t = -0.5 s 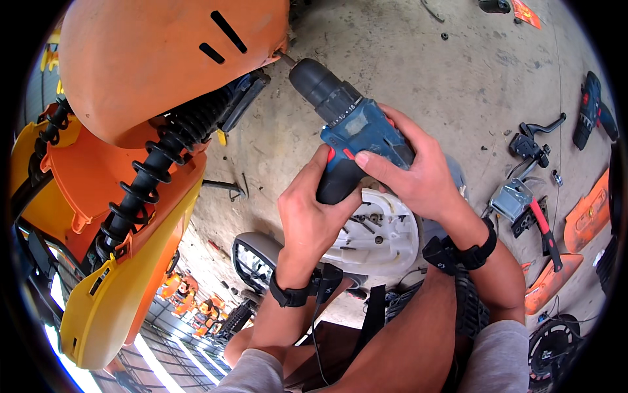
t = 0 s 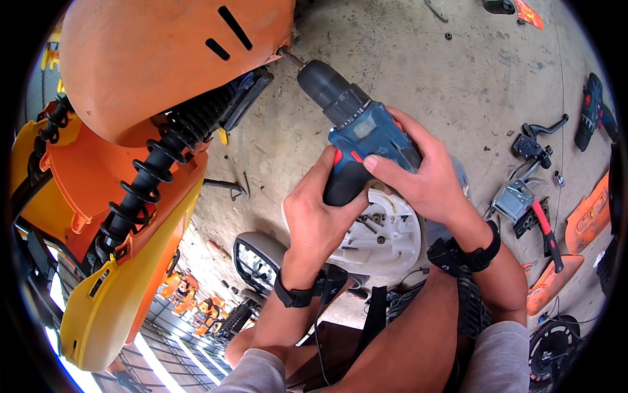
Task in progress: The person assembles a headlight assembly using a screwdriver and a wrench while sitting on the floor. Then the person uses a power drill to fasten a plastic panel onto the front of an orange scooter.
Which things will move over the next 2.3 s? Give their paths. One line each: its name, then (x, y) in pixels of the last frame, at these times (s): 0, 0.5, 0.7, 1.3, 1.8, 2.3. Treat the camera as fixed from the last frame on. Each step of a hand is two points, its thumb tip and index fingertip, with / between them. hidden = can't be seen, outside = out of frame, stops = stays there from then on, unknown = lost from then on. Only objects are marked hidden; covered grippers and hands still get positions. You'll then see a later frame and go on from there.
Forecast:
blue and black cordless drill: (361, 133) (373, 170) (372, 205) (296, 286) (284, 382) (303, 330)
small dark screw: (285, 51) (290, 92) (324, 126) hidden hidden hidden
left hand: (363, 187)/(330, 146) (378, 208)/(352, 174) (359, 239)/(347, 200) (292, 316)/(277, 280) outside/(296, 379) (317, 348)/(322, 358)
right hand: (369, 162)/(378, 118) (388, 182)/(389, 140) (362, 143)/(353, 121) (345, 205)/(334, 191) unknown

